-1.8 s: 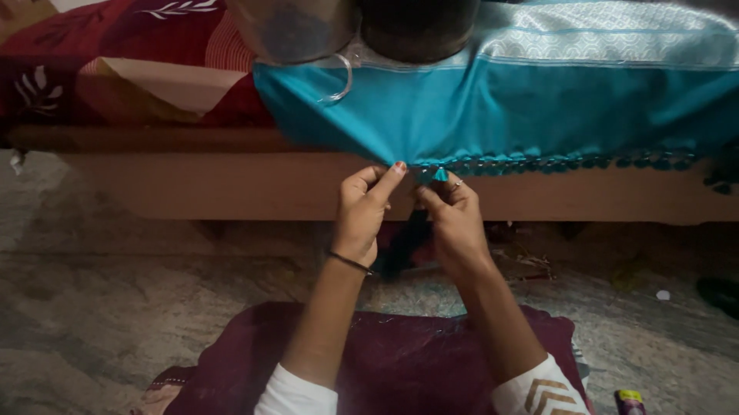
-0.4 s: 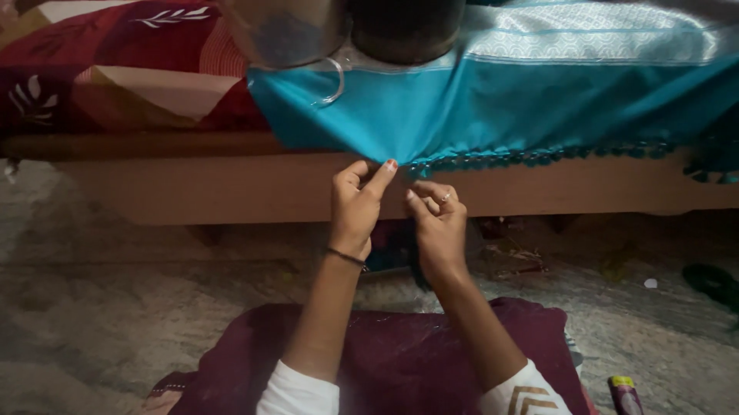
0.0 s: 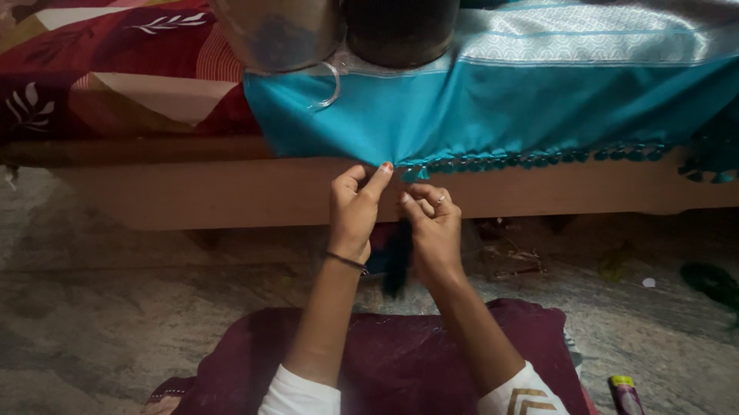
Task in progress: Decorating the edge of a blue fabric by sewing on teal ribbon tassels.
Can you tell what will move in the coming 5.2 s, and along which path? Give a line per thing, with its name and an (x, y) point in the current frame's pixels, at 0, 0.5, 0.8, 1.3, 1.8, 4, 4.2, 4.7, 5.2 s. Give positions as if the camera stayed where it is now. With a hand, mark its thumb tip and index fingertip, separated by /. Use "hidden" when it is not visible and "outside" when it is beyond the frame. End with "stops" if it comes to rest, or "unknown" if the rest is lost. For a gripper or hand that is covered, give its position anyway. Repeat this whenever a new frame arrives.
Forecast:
blue fabric with silver border: (491, 98) (496, 109) (491, 111) (489, 111) (500, 111) (526, 109) (521, 109) (514, 109) (512, 108)
teal tassel thread bundle: (398, 254) (393, 231) (395, 248) (406, 238) (408, 230) (482, 117) (462, 248) (415, 219) (410, 217)
left hand: (387, 166)/(393, 175) (379, 166)/(390, 181) (386, 164)/(391, 195) (394, 183)/(388, 177) (405, 187)/(413, 168) (423, 190)/(417, 168) (421, 192)/(404, 187) (408, 192)/(399, 196) (407, 193)/(398, 202)
right hand: (404, 195)/(402, 192) (401, 168)/(393, 169) (416, 183)/(403, 193) (427, 180)/(415, 184) (418, 157)/(408, 159) unknown

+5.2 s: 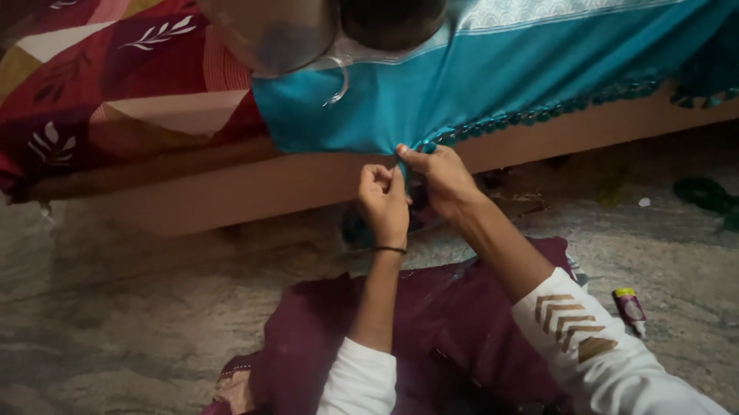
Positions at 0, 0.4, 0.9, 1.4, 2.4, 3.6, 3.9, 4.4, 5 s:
blue fabric with silver border: (491, 62) (494, 55) (379, 122) (469, 77) (483, 55) (484, 61) (475, 67) (488, 67) (474, 56)
teal tassel thread bundle: (405, 190) (418, 216) (412, 173) (405, 185) (401, 188) (406, 198) (394, 219) (403, 201) (393, 191)
dark comb: (455, 372) (455, 372) (455, 372) (431, 354) (438, 172) (409, 309) (409, 309) (410, 311) (420, 143)
left hand: (398, 167)/(391, 178) (400, 154)/(405, 158) (404, 134)/(407, 144) (399, 147)/(404, 151) (394, 150)/(402, 154) (397, 184)/(395, 186) (396, 165)/(403, 170) (405, 163)/(411, 168) (382, 150)/(386, 155)
right hand: (399, 149)/(404, 159) (417, 165)/(406, 167) (481, 347)/(477, 339) (464, 375)/(458, 359) (446, 186)/(438, 173) (397, 166)/(388, 177) (405, 188)/(398, 191) (420, 310)/(416, 294) (440, 155)/(428, 147)

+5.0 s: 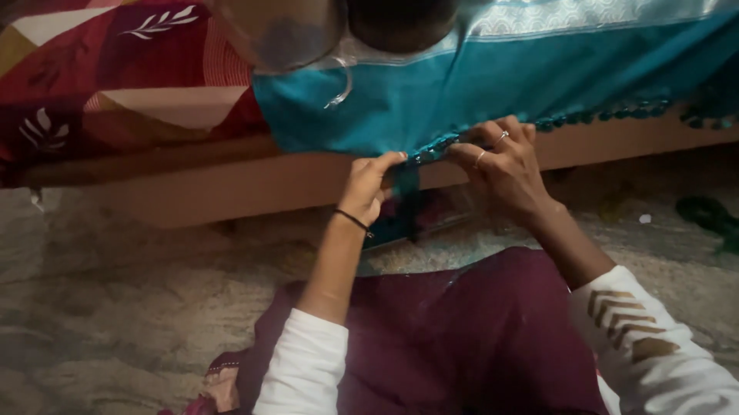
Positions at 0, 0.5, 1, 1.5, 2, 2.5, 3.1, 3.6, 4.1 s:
blue fabric with silver border: (499, 69) (498, 68) (498, 73) (499, 70) (506, 72) (504, 71) (505, 69) (508, 66) (509, 56)
teal tassel thread bundle: (408, 198) (401, 198) (403, 206) (412, 217) (414, 211) (411, 214) (409, 210) (415, 206) (414, 203)
dark comb: (445, 156) (439, 183) (451, 293) hidden hidden hidden hidden hidden hidden
left hand: (399, 156)/(403, 161) (398, 156)/(404, 162) (403, 165)/(410, 173) (403, 184)/(401, 186) (417, 186)/(418, 183) (413, 184)/(415, 183) (412, 182)/(414, 182) (403, 173)/(405, 178) (419, 165)/(417, 166)
right hand: (459, 166)/(447, 158) (466, 181)/(447, 169) (478, 297)/(470, 294) (404, 163)/(399, 173) (432, 186)/(427, 175) (433, 175)/(428, 177) (442, 190)/(438, 183) (418, 177)/(408, 182) (445, 163)/(443, 145)

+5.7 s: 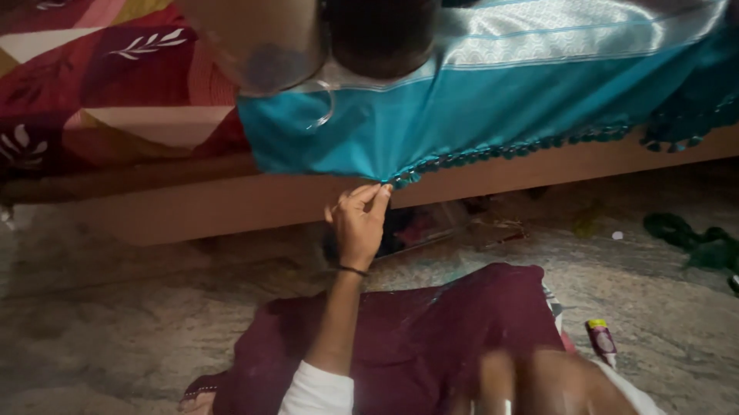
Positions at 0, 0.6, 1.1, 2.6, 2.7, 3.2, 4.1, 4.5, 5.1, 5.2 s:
blue fabric with silver border: (483, 90) (472, 92) (479, 90) (475, 95) (476, 95) (483, 97) (479, 101) (480, 100) (472, 100) (473, 102)
teal tassel thread bundle: (387, 228) (385, 228) (386, 228) (386, 230) (386, 231) (390, 229) (385, 200) (387, 234) stops
left hand: (388, 189)/(387, 188) (385, 187)/(383, 186) (386, 185)/(386, 185) (388, 189)/(388, 188) (388, 188)/(389, 183) (389, 197)/(398, 198) (383, 203)/(382, 202) (385, 200)/(392, 200) (377, 203)/(371, 197) (377, 203)/(373, 197)

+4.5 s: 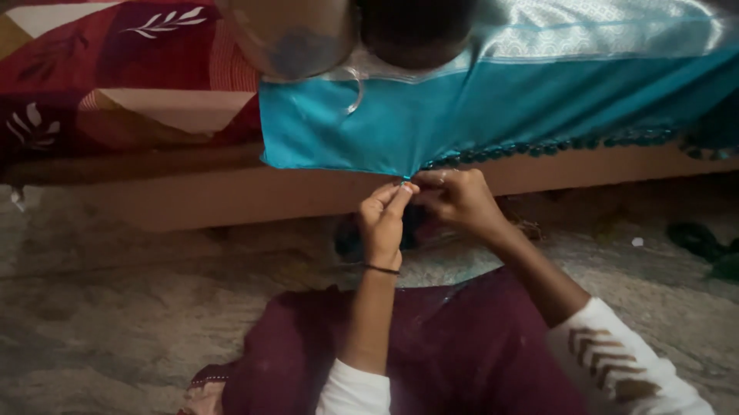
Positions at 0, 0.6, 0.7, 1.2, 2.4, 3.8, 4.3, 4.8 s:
left hand: (407, 189)/(415, 190) (401, 192)/(394, 186) (401, 193)/(396, 186) (406, 189)/(410, 191) (419, 187)/(409, 183) (405, 178)/(405, 175) (408, 176)/(403, 175) (401, 168)/(401, 172)
right hand: (417, 195)/(413, 177) (376, 162)/(375, 161) (385, 173)/(389, 170) (431, 195)/(426, 185) (426, 193)/(414, 183) (420, 179)/(418, 180) (420, 176)/(419, 166) (420, 177)/(419, 176)

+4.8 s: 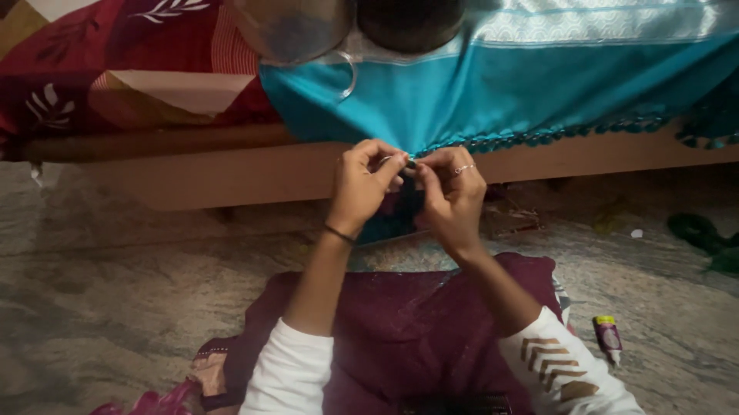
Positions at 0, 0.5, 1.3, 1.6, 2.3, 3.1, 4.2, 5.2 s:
teal tassel thread bundle: (410, 202) (412, 203) (410, 210) (409, 203) (418, 213) (417, 202) (437, 199) (422, 207)
left hand: (403, 155)/(402, 159) (409, 158)/(407, 157) (407, 156)/(403, 158) (405, 158)/(404, 160) (410, 152)/(427, 169) (402, 168)/(401, 170) (360, 152)/(368, 170) (413, 178)/(412, 177)
right hand: (421, 165)/(421, 164) (423, 166)/(422, 169) (423, 159)/(422, 151) (421, 168)/(418, 165) (439, 152)/(439, 151) (437, 157)/(440, 157) (463, 155)/(465, 155) (443, 174)/(441, 173)

